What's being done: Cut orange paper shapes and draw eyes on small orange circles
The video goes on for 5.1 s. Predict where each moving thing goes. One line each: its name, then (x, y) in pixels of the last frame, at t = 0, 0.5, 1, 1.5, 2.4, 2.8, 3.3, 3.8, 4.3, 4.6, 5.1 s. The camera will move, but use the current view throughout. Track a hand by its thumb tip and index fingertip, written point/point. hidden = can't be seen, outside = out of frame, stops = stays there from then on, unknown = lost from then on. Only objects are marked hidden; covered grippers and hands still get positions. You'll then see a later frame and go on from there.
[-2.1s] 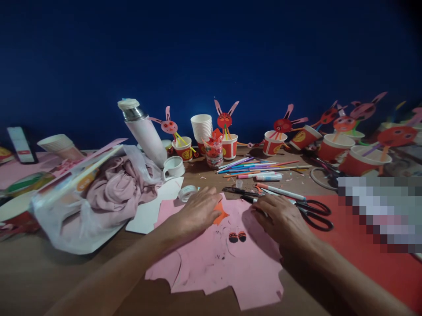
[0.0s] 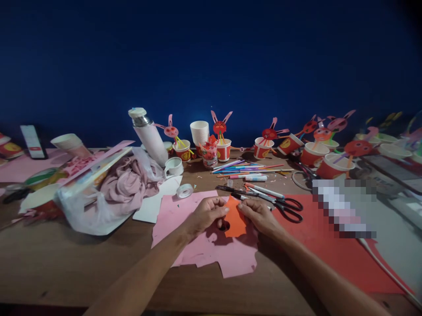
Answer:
orange paper sheet: (234, 218) (232, 208) (235, 199) (236, 197) (209, 173) (210, 176) (212, 177) (217, 176) (217, 177) (216, 175) (215, 167)
black-handled scissors: (280, 205) (280, 205) (280, 205) (280, 205) (280, 205) (280, 205) (281, 204) (277, 200) (277, 206) (281, 207) (271, 195)
left hand: (232, 207)/(226, 209) (226, 198)/(221, 206) (232, 210)/(228, 209) (228, 206)/(228, 206) (211, 187)/(208, 192) (211, 188)/(207, 191) (213, 190)/(210, 193) (213, 189)/(213, 187) (215, 188)/(213, 189) (216, 188)/(213, 188) (217, 183)/(214, 182)
right hand: (238, 204)/(245, 217) (237, 204)/(242, 214) (240, 200)/(244, 208) (243, 198)/(243, 207) (260, 190)/(258, 193) (250, 200)/(250, 202) (278, 191)/(276, 193) (288, 206)/(279, 202) (290, 211)/(280, 204) (290, 213)/(279, 209) (279, 206)/(259, 195)

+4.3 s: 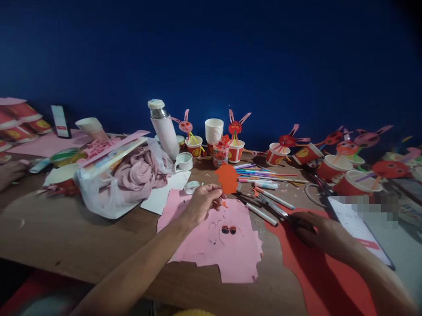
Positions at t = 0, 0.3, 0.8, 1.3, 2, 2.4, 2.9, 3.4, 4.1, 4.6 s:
orange paper sheet: (227, 179) (227, 178) (227, 171) (219, 174) (217, 173) (232, 183) (232, 185) stops
black-handled scissors: (287, 219) (293, 223) (289, 212) (260, 216) (251, 224) (250, 222) (248, 222) stops
left hand: (224, 190)/(221, 191) (225, 191)/(221, 190) (228, 186)/(224, 184) (224, 189)/(220, 187) (224, 188)/(218, 187) (232, 200)/(228, 197) (234, 198)/(232, 199) (234, 198)/(233, 199) (233, 200)/(232, 201) (232, 200)/(230, 203)
right hand: (299, 226)/(289, 217) (300, 229)/(288, 222) (293, 222)/(270, 205) (260, 224)/(252, 210) (251, 232)/(245, 220) (250, 232)/(244, 221) stops

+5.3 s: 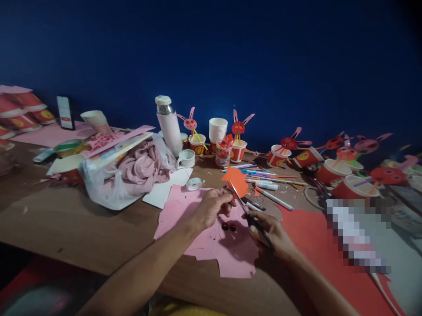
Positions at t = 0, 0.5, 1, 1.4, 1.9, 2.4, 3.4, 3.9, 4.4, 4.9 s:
orange paper sheet: (236, 183) (227, 184) (231, 191) (235, 198) stops
black-handled scissors: (249, 216) (249, 216) (250, 219) (251, 215) (259, 214) (262, 208) (273, 204) (263, 207) (248, 218) (247, 219)
small orange paper cutout: hidden hidden (230, 196) (233, 196) (232, 191) (242, 220) (252, 215) (242, 209) (237, 200) (238, 202)
left hand: (233, 196)/(232, 201) (233, 196)/(232, 199) (230, 197)/(229, 197) (231, 197)/(229, 196) (234, 199)/(230, 197) (239, 227)/(243, 223) (250, 220)/(249, 219) (246, 211)/(240, 212) (235, 200)/(234, 199) (237, 204)/(237, 203)
right hand: (248, 226)/(243, 220) (247, 226)/(243, 220) (249, 225)/(246, 226) (250, 222)/(246, 220) (258, 220)/(249, 216) (247, 221)/(252, 207) (258, 212)/(262, 203) (255, 215)/(253, 208) (245, 231)/(240, 219) (245, 233)/(240, 222)

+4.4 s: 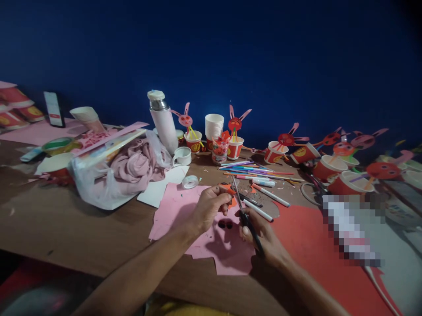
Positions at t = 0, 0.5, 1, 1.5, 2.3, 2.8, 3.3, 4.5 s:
black-handled scissors: (245, 216) (244, 217) (244, 217) (245, 217) (245, 218) (261, 200) (265, 206) (271, 202)
small orange paper cutout: (233, 197) (234, 200) (234, 200) (233, 200) (233, 200) (234, 202) (243, 209) (250, 214)
left hand: (231, 198)/(230, 197) (233, 202)/(233, 201) (232, 202)/(233, 201) (232, 203)/(233, 201) (234, 202)/(231, 203) (234, 203)/(232, 204) (247, 215)/(241, 216) (250, 218)/(248, 217)
right hand: (242, 229)/(237, 217) (241, 231)/(236, 220) (244, 228)/(236, 223) (243, 228)/(238, 224) (242, 229)/(240, 227) (252, 212)/(253, 202) (250, 219)/(255, 203) (253, 211)/(262, 199)

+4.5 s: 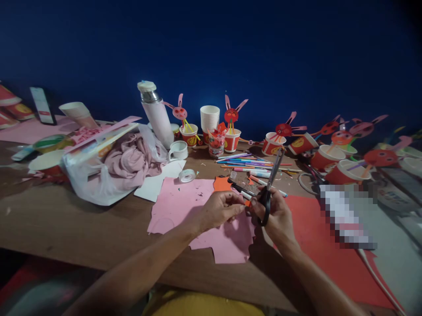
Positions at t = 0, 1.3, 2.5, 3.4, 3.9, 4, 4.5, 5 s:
black-handled scissors: (268, 192) (241, 208) (240, 207) (265, 193) (263, 195) (262, 195) (269, 193) (261, 193)
small orange paper cutout: (247, 205) (228, 186) (229, 187) (240, 198) (242, 202) stops
left hand: (246, 208)/(244, 208) (227, 185)/(224, 186) (229, 186)/(225, 190) (239, 201)/(240, 202) (239, 206)/(243, 206) (241, 209)/(244, 208) (248, 208)/(245, 205) (247, 203)/(243, 206)
right hand: (249, 202)/(258, 189) (240, 218)/(234, 212) (235, 218)/(233, 213) (247, 205)/(254, 190) (246, 206)/(253, 192) (246, 205)/(253, 192) (250, 200)/(258, 192) (246, 201)/(253, 192)

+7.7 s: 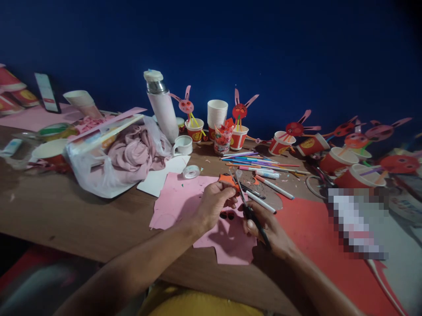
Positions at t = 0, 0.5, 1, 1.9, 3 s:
black-handled scissors: (248, 210) (248, 210) (249, 210) (253, 204) (272, 198)
right hand: (244, 221)/(239, 212) (245, 221)/(241, 213) (244, 220)/(242, 214) (248, 213)/(244, 208) (289, 209)/(276, 196)

